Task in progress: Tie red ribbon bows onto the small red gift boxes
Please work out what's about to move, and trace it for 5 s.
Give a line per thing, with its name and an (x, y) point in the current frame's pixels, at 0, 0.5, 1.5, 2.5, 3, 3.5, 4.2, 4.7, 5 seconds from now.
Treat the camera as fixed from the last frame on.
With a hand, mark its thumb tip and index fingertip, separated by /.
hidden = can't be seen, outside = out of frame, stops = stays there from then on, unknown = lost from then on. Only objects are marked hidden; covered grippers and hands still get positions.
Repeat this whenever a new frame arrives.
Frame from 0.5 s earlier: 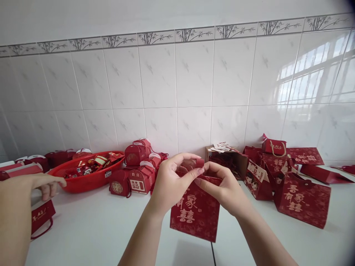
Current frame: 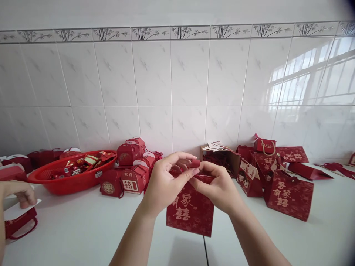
red floral gift pouch with gold characters: (191, 205) (186, 207) (205, 173) (269, 171) stops
small red gift box with cord handles: (134, 180) (134, 180) (134, 180) (134, 180) (138, 178) (167, 195) (184, 213) stops
red satin ribbon: (197, 204) (197, 204) (197, 204) (197, 204) (197, 204) (199, 205) (218, 150) (228, 186) (237, 218)
left hand: (199, 168)/(197, 162) (191, 166)/(190, 161) (181, 156)/(177, 147) (137, 146)/(137, 144) (146, 174)/(124, 168) (162, 187)/(166, 164) (175, 171)/(174, 167) (180, 175)/(177, 170) (185, 192)/(179, 187)
right hand: (190, 179)/(191, 178) (186, 181)/(188, 177) (214, 160)/(215, 169) (225, 153)/(223, 146) (218, 158)/(214, 156) (198, 211)/(205, 205) (237, 149)/(237, 140) unknown

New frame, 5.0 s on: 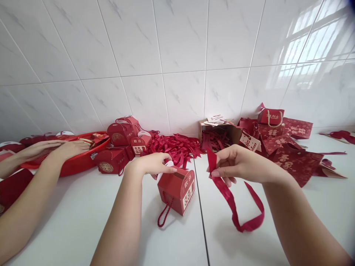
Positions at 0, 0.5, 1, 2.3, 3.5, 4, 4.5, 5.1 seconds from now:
red satin ribbon: (232, 205) (213, 188) (225, 189) (224, 187) (223, 191) (220, 195) (221, 196) (227, 204)
left hand: (178, 170)/(173, 165) (148, 131)/(156, 115) (189, 156)/(198, 127) (219, 168)/(189, 123) (201, 157)/(200, 131) (160, 129)/(179, 115) (161, 135)/(186, 121) (169, 145)/(166, 144)
right hand: (211, 176)/(214, 179) (216, 143)/(210, 147) (216, 167)/(209, 156) (224, 177)/(218, 166) (222, 167)/(217, 167) (237, 145)/(224, 153) (238, 144)/(228, 148) (208, 165)/(214, 175)

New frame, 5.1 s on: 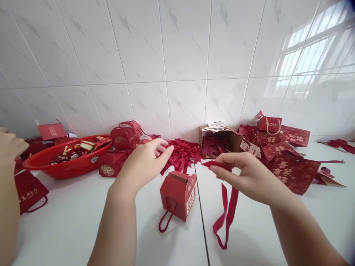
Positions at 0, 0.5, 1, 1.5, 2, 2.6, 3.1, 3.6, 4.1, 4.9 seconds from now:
small red gift box with cord handles: (179, 195) (182, 192) (182, 185) (183, 185) (182, 186) (181, 187) (182, 186) (182, 186) (189, 184) (196, 188)
red satin ribbon: (231, 207) (220, 219) (218, 213) (218, 211) (218, 211) (217, 211) (211, 203) (207, 167) (239, 172) (215, 185)
left hand: (175, 149)/(171, 149) (186, 173)/(178, 173) (186, 169)/(179, 164) (186, 168)/(179, 165) (185, 164)/(180, 161) (190, 168)/(190, 172) (192, 147)/(195, 151) (183, 158)/(174, 157) (183, 165)/(178, 167) (197, 167)/(189, 171)
right hand: (212, 169)/(218, 179) (195, 178)/(200, 187) (197, 172)/(202, 182) (199, 170)/(204, 180) (195, 171)/(200, 182) (192, 171)/(198, 181) (199, 158)/(196, 160) (234, 146)/(225, 148) (333, 132)/(326, 133) (198, 158)/(204, 166)

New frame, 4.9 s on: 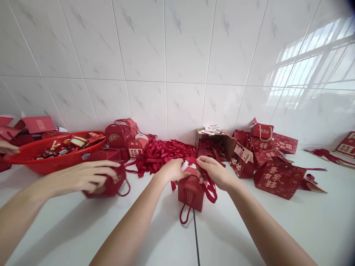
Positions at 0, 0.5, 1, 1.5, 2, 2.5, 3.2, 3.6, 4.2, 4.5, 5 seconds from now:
red satin ribbon: (210, 187) (209, 190) (209, 191) (191, 175) (188, 171) (197, 169) (174, 175) (186, 171) (191, 172) (192, 169) (195, 172)
right hand: (195, 160)/(200, 168) (190, 165)/(196, 172) (189, 167)/(195, 174) (189, 166)/(193, 174) (188, 169)/(193, 175) (198, 163)/(198, 163) (202, 172)/(201, 168) (201, 169)/(201, 168) (194, 177)/(196, 179) (203, 170)/(207, 173) (210, 181)/(213, 183)

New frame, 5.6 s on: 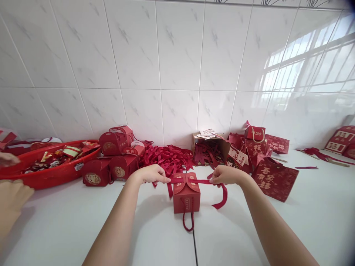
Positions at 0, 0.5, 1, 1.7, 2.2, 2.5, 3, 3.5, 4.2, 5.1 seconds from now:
small red gift box with cord handles: (186, 194) (186, 194) (186, 194) (191, 192) (189, 206) (189, 206) (194, 199) (198, 205) (191, 212) (191, 212)
red satin ribbon: (191, 181) (196, 173) (197, 172) (204, 169) (206, 181) (204, 183) (206, 178) (209, 180) (198, 153) (185, 167)
left hand: (173, 182)/(161, 182) (161, 153)/(158, 161) (171, 143)/(177, 146) (172, 148)/(170, 143) (171, 147)/(169, 146) (171, 149)/(169, 147) (166, 143)/(169, 144) (172, 147)/(174, 147) (191, 154)/(191, 155) (189, 152)/(192, 148)
right hand: (211, 183)/(217, 187) (224, 168)/(219, 165) (215, 152)/(212, 144) (222, 142)/(226, 144) (225, 140)/(226, 148) (221, 143)/(220, 146) (235, 136)/(234, 142) (226, 141)/(227, 146) (206, 152)/(206, 157) (205, 164)/(190, 165)

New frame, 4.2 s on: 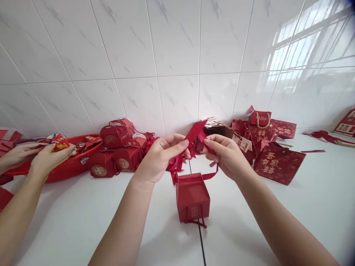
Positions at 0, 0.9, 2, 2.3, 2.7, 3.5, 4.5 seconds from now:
small red gift box with cord handles: (193, 198) (193, 198) (193, 198) (194, 202) (193, 201) (200, 221) (194, 221)
red satin ribbon: (197, 140) (184, 156) (192, 186) (191, 187) (189, 187) (193, 198) (191, 202)
left hand: (189, 142)/(189, 144) (187, 141)/(190, 136) (171, 187)/(172, 177) (185, 191)/(184, 177) (184, 193)/(180, 183) (189, 199)/(193, 195) (181, 204)/(179, 208)
right hand: (205, 139)/(206, 144) (204, 152)/(190, 153) (209, 183)/(206, 169) (195, 199)/(190, 179) (197, 187)/(193, 178) (195, 190)/(199, 199) (206, 210)/(210, 213)

